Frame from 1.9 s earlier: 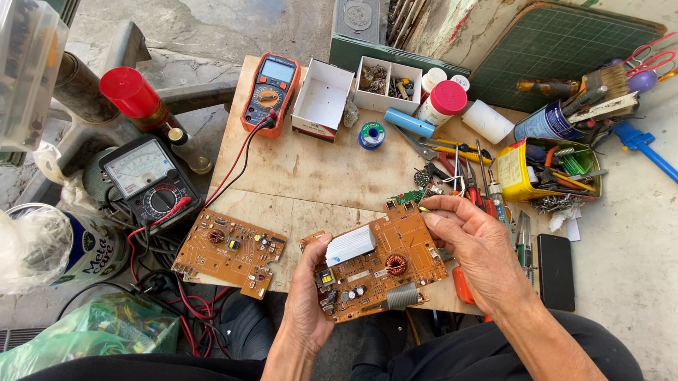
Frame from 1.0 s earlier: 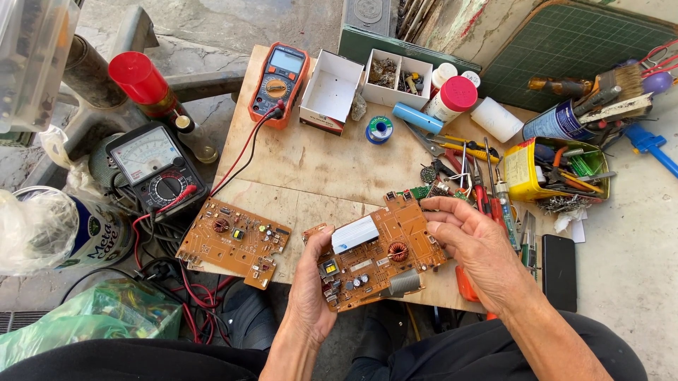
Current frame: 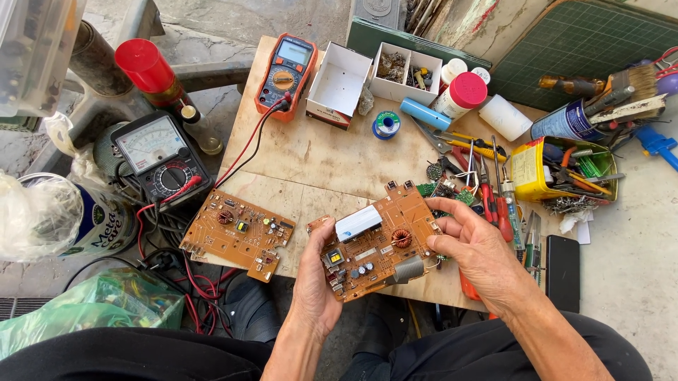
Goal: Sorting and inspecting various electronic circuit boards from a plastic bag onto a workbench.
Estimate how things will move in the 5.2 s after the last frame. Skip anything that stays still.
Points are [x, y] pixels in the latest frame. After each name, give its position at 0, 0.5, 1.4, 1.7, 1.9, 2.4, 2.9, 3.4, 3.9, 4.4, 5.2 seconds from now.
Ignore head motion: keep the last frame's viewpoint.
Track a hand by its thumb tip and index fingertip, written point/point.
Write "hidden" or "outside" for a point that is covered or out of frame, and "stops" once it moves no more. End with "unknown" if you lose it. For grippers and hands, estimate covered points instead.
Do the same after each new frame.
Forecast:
brown circuit board with silver heatsink: [379, 238] [383, 234] [392, 228] [392, 227] [395, 223] [397, 222] [396, 223] [387, 224] stops
narrow green circuit board with grey ribbon cable: [394, 280] [394, 278] [407, 271] [407, 270] [409, 266] [412, 266] [409, 266] [402, 269] [400, 272] [401, 273] [395, 270]
left hand: [331, 220]/[341, 224] [323, 220]/[344, 217] [318, 224]/[362, 209] [321, 226]/[360, 205] [333, 233]/[353, 220] [345, 241]/[360, 217] [342, 240]/[356, 224] [336, 239]/[347, 227] [334, 237]/[345, 230] [334, 240]/[344, 234] [334, 222]/[354, 212]
right hand: [428, 237]/[421, 202] [434, 236]/[429, 199] [445, 232]/[442, 197] [445, 231]/[442, 195] [448, 230]/[445, 194] [448, 229]/[446, 195] [448, 230]/[445, 194] [445, 231]/[439, 196] [438, 231]/[438, 200] [436, 231]/[434, 203] [436, 220]/[425, 208]

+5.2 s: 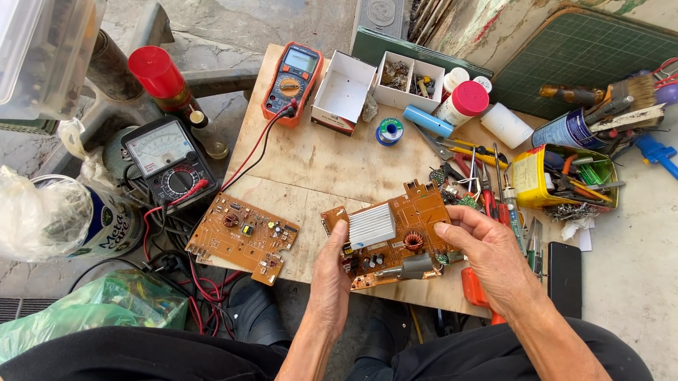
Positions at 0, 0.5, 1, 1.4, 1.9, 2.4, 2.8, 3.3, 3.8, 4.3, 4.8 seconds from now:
brown circuit board with silver heatsink: [389, 231] [362, 229] [347, 245] [343, 251] [343, 252] [393, 195] [362, 178] [332, 170] stops
narrow green circuit board with grey ribbon cable: [398, 275] hidden hidden hidden hidden [396, 262] [405, 250] [380, 253] [382, 250] [365, 247] [365, 256]
left hand: [339, 227]/[358, 218] [328, 227]/[351, 228] [306, 225]/[339, 216] [308, 223]/[334, 231] [312, 226]/[331, 240] [331, 222]/[347, 214] [327, 199]/[332, 196] [309, 188]/[295, 185] [364, 263]/[356, 249] [342, 240]/[342, 240] [339, 243]/[340, 238]
right hand: [439, 226]/[428, 214] [409, 250]/[403, 236] [380, 282]/[370, 276] [371, 302]/[370, 294] [370, 306]/[373, 291] [429, 205]/[435, 193] [396, 165]/[393, 161] [374, 156]/[372, 149] [462, 167]/[453, 148] [457, 230]/[443, 220] [423, 218]/[417, 212]

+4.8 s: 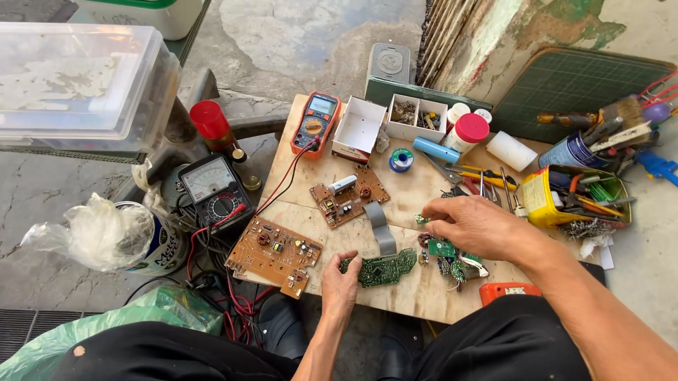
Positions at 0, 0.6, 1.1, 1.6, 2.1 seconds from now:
left hand: [357, 256]/[358, 254] [337, 210]/[313, 199] [295, 174]/[293, 182] outside/[59, 239] outside
right hand: [429, 225]/[424, 222] [394, 178]/[408, 194] [380, 184]/[388, 197] [320, 229]/[305, 215] outside

